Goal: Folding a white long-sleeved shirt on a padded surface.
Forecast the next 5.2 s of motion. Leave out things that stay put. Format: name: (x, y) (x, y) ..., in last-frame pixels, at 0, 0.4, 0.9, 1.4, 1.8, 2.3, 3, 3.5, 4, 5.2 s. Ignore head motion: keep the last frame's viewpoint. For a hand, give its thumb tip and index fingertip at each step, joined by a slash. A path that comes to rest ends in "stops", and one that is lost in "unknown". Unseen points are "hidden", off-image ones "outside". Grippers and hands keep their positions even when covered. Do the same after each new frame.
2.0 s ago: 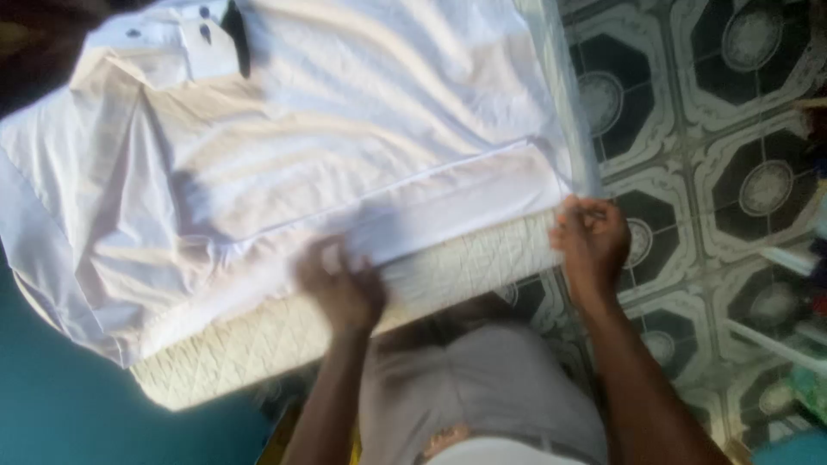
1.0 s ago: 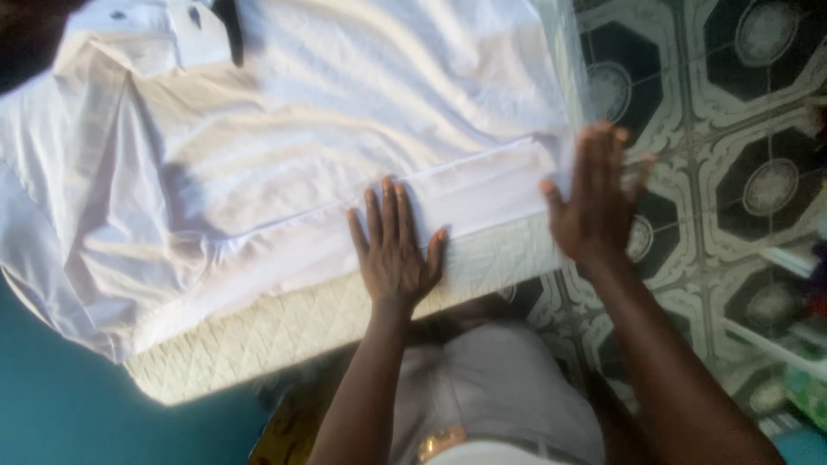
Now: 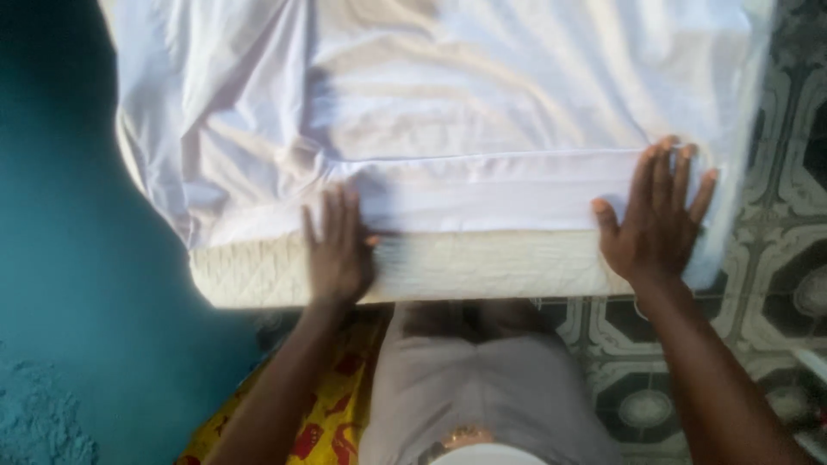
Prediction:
white long-sleeved shirt: (420, 71) (428, 82) (433, 86) (435, 93) (447, 93) (440, 86) (444, 80) (459, 87) (438, 73) (426, 66)
left hand: (373, 230)/(348, 190) (360, 257)/(337, 205) (305, 265)/(258, 224) (298, 276)/(256, 229) (349, 250)/(352, 234) (424, 223)/(400, 174) (430, 223)/(401, 171) (424, 231)/(399, 184) (341, 223)/(310, 212) (312, 224)/(309, 228)
right hand: (599, 202)/(656, 144) (604, 203)/(671, 147) (439, 251)/(432, 208) (435, 270)/(448, 208) (507, 230)/(529, 187) (589, 211)/(643, 155) (582, 225)/(632, 166) (687, 218)/(741, 174) outside (643, 154)/(674, 124)

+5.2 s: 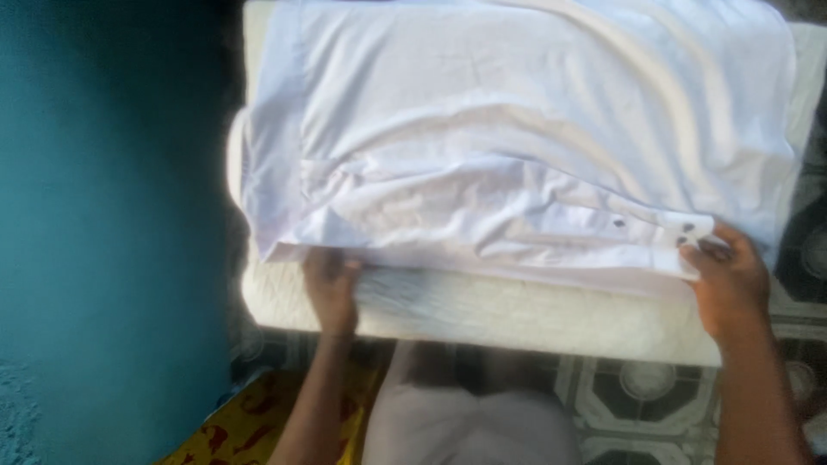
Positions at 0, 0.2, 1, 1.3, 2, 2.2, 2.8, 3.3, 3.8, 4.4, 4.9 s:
white long-sleeved shirt: (510, 139) (509, 142) (503, 160) (508, 165) (514, 161) (508, 162) (505, 162) (506, 161) (517, 156) (523, 151) (513, 142)
left hand: (366, 259)/(357, 263) (289, 233)/(302, 263) (311, 250)/(311, 261) (488, 263)/(500, 231) (513, 271)/(517, 209) (512, 268)/(517, 208) (509, 264)/(512, 203) (502, 262)/(502, 201) (349, 252)/(305, 216) (362, 250)/(322, 206) (505, 181)/(495, 175)
right hand: (688, 253)/(714, 232) (699, 258)/(714, 242) (653, 262)/(669, 248) (527, 259)/(554, 216) (614, 274)/(676, 231) (630, 273)/(693, 238) (625, 263)/(689, 233) (624, 250)/(690, 217) (697, 267)/(716, 273) (704, 265)/(728, 256) (695, 244)/(712, 232)

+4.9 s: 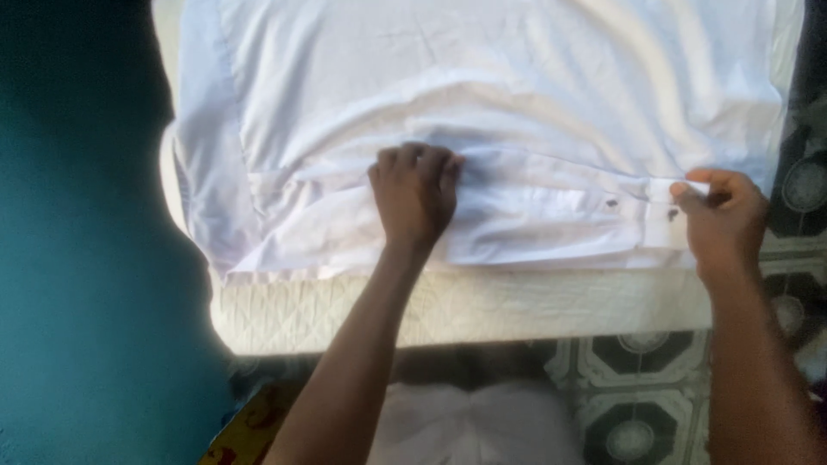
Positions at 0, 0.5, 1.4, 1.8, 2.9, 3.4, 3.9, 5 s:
white long-sleeved shirt: (472, 116) (467, 131) (482, 122) (504, 122) (494, 145) (477, 140) (470, 137) (456, 146)
left hand: (460, 164)/(449, 160) (486, 218)/(482, 184) (293, 274)/(310, 293) (278, 252)/(284, 261) (254, 275)/(179, 288) (185, 31)/(176, 42) outside outside
right hand: (678, 197)/(694, 182) (559, 212)/(599, 166) (685, 285)/(705, 301) (679, 244)/(672, 254) (690, 285)/(687, 278) (730, 35)/(734, 19) outside outside

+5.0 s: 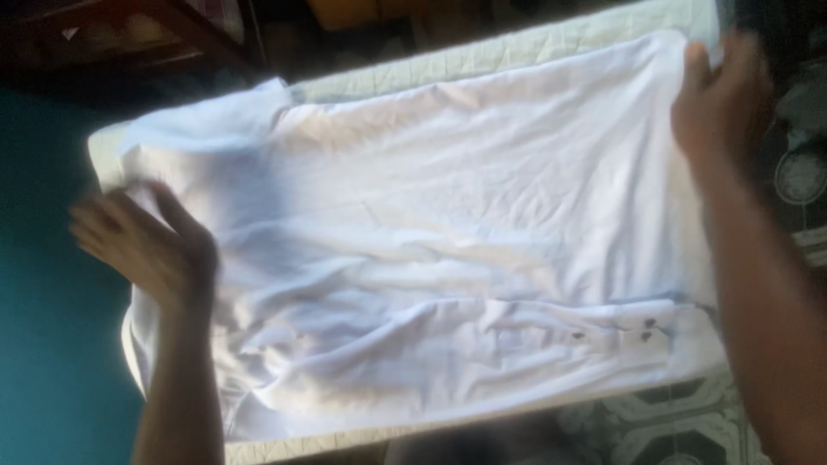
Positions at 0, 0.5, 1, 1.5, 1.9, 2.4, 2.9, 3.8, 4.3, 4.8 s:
white long-sleeved shirt: (426, 245) (425, 247) (424, 265) (427, 269) (415, 258) (420, 265) (420, 257) (393, 260) (329, 276) (343, 256)
left hand: (154, 187)/(142, 189) (279, 242)/(224, 199) (289, 261)/(220, 209) (294, 250)/(233, 218) (374, 196)/(317, 128) (383, 203)/(323, 133) (384, 197)/(323, 126) (343, 312)/(347, 297) (316, 369)/(257, 354) (360, 354)/(316, 319)
right hand: (698, 58)/(716, 48) (719, 80)/(727, 98) (437, 284)/(445, 216) (602, 165)/(650, 114) (485, 149)/(522, 80) (433, 233)/(445, 168) (737, 198)/(820, 160) (441, 114)/(440, 99) (157, 176)/(137, 165) unknown

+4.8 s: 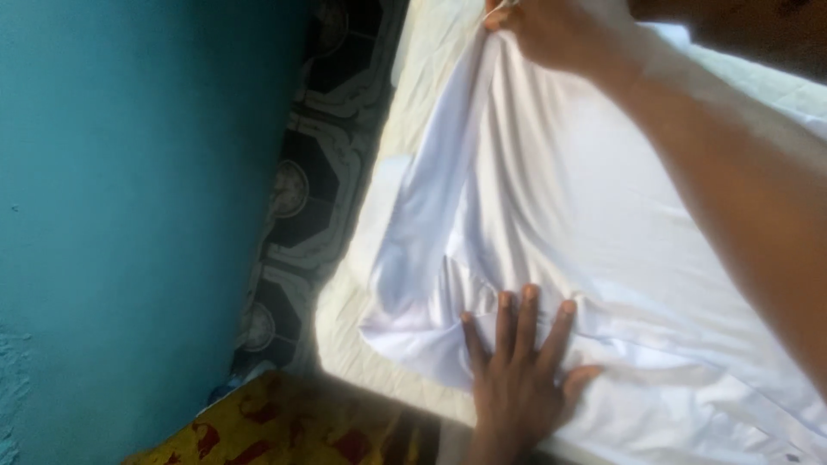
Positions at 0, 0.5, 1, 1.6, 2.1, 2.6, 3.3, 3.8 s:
white long-sleeved shirt: (640, 265) (703, 292) (740, 332) (679, 338) (692, 323) (686, 338) (714, 339) (726, 341)
left hand: (597, 370)/(566, 306) (438, 213)/(383, 186) (519, 233)/(496, 222) (644, 328)/(635, 245) outside/(706, 417) (654, 427)/(682, 397) (626, 268)/(646, 225) (622, 168)/(643, 139)

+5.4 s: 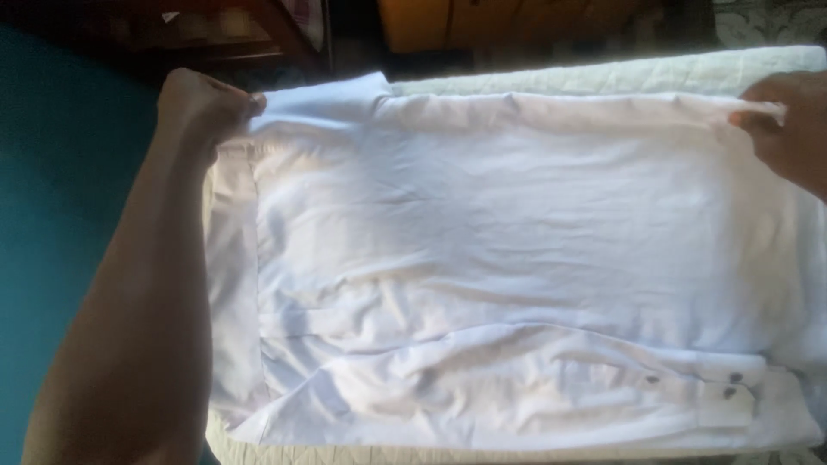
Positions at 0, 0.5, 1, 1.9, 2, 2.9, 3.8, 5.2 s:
white long-sleeved shirt: (504, 269) (500, 321) (499, 333) (514, 358) (512, 358) (510, 338) (515, 339) (504, 366)
left hand: (256, 100)/(240, 111) (227, 237)/(233, 238) (243, 240)/(228, 242) (235, 435)/(276, 382) (254, 397)/(285, 341) (212, 402)/(204, 395) (230, 240)/(225, 238) (458, 306)/(428, 244)

